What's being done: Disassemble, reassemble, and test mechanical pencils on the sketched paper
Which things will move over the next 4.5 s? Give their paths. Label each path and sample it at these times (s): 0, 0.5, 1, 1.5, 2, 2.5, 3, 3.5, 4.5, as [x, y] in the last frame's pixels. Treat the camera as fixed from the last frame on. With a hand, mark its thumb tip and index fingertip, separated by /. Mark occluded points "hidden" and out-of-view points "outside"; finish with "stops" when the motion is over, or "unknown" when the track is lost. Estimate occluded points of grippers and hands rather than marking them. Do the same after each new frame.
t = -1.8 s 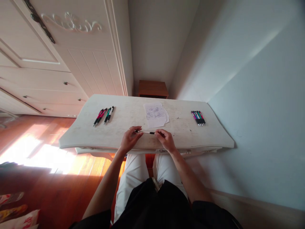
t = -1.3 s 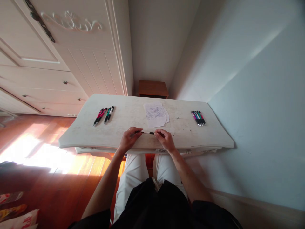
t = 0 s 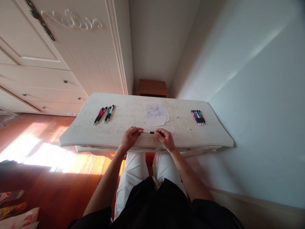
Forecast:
left hand: [141, 131]/[143, 130] [141, 130]/[143, 128] [142, 131]/[142, 125] [144, 133]/[142, 127] [143, 133]/[144, 131] [143, 132]/[145, 132] [143, 133]/[144, 132] [141, 130]/[141, 138] [145, 134]/[144, 136]

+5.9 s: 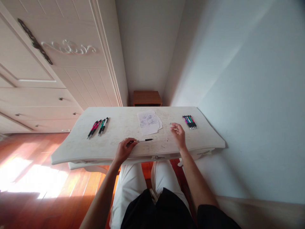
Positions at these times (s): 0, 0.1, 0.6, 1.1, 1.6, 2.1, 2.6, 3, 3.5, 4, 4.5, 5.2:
small silver pencil tip: [170, 124] [170, 124] [165, 129] [152, 137] [152, 139] [152, 140] hidden hidden hidden hidden hidden hidden
right hand: [171, 128]/[172, 124] [173, 126]/[173, 120] [166, 130]/[164, 129] [156, 138]/[155, 137] [154, 139]/[153, 138] [153, 140]/[153, 139] [157, 138]/[155, 137] stops

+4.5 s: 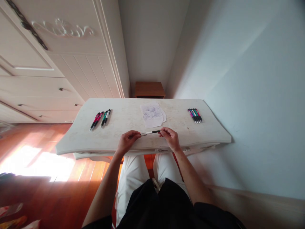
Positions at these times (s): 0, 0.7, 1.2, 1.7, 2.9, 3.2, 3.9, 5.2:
right hand: [162, 132]/[161, 130] [162, 132]/[160, 131] [160, 132]/[159, 132] [159, 134]/[157, 136] [159, 133]/[158, 138] [161, 132]/[162, 139] [159, 133]/[157, 134] [156, 135]/[160, 143]

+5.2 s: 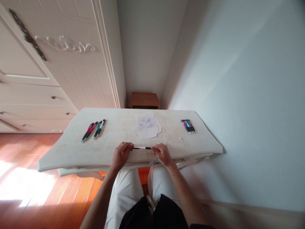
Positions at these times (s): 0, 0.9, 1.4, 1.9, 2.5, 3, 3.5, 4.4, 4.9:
white mechanical pencil barrel: [142, 148] [142, 148] [142, 148] [142, 148] [143, 148] [143, 148] [144, 146] [144, 150] [146, 153]
black pencil grip section: [149, 148] [149, 148] [149, 148] [149, 148] [149, 148] [149, 148] [152, 146] [153, 149] [154, 151]
left hand: [132, 145]/[134, 146] [133, 146]/[134, 147] [133, 146]/[134, 147] [133, 146]/[134, 147] [133, 145]/[134, 148] [133, 146]/[134, 148] [134, 146]/[135, 148] [134, 152]/[134, 151] [135, 154]/[136, 155]
right hand: [152, 147]/[156, 155] [152, 146]/[155, 154] [152, 146]/[155, 154] [152, 146]/[155, 154] [152, 146]/[155, 154] [153, 145]/[155, 154] [156, 147]/[154, 150] [154, 151]/[153, 148] [154, 152]/[154, 151]

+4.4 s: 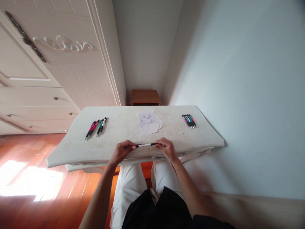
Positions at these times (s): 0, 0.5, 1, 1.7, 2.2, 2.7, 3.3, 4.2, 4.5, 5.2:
white mechanical pencil barrel: [145, 145] [147, 148] [148, 149] [148, 149] [147, 147] [146, 144] [145, 144] [148, 139] [170, 128] [195, 120]
black pencil grip section: [154, 144] [155, 146] [155, 147] [155, 147] [156, 146] [155, 144] [154, 144] [157, 141] [178, 131] [198, 123]
left hand: [135, 147]/[136, 146] [136, 149]/[137, 150] [136, 150]/[137, 153] [138, 150]/[139, 153] [137, 149]/[137, 150] [136, 145]/[136, 149] [135, 143]/[135, 150] [136, 144]/[135, 150] [136, 144]/[135, 149] [137, 143]/[136, 148]
right hand: [155, 145]/[154, 143] [155, 147]/[155, 146] [155, 148]/[155, 147] [155, 148]/[156, 147] [155, 147]/[156, 146] [155, 147]/[155, 144] [155, 145]/[155, 144] [159, 142]/[158, 142] [182, 132]/[180, 130] [200, 124]/[198, 123]

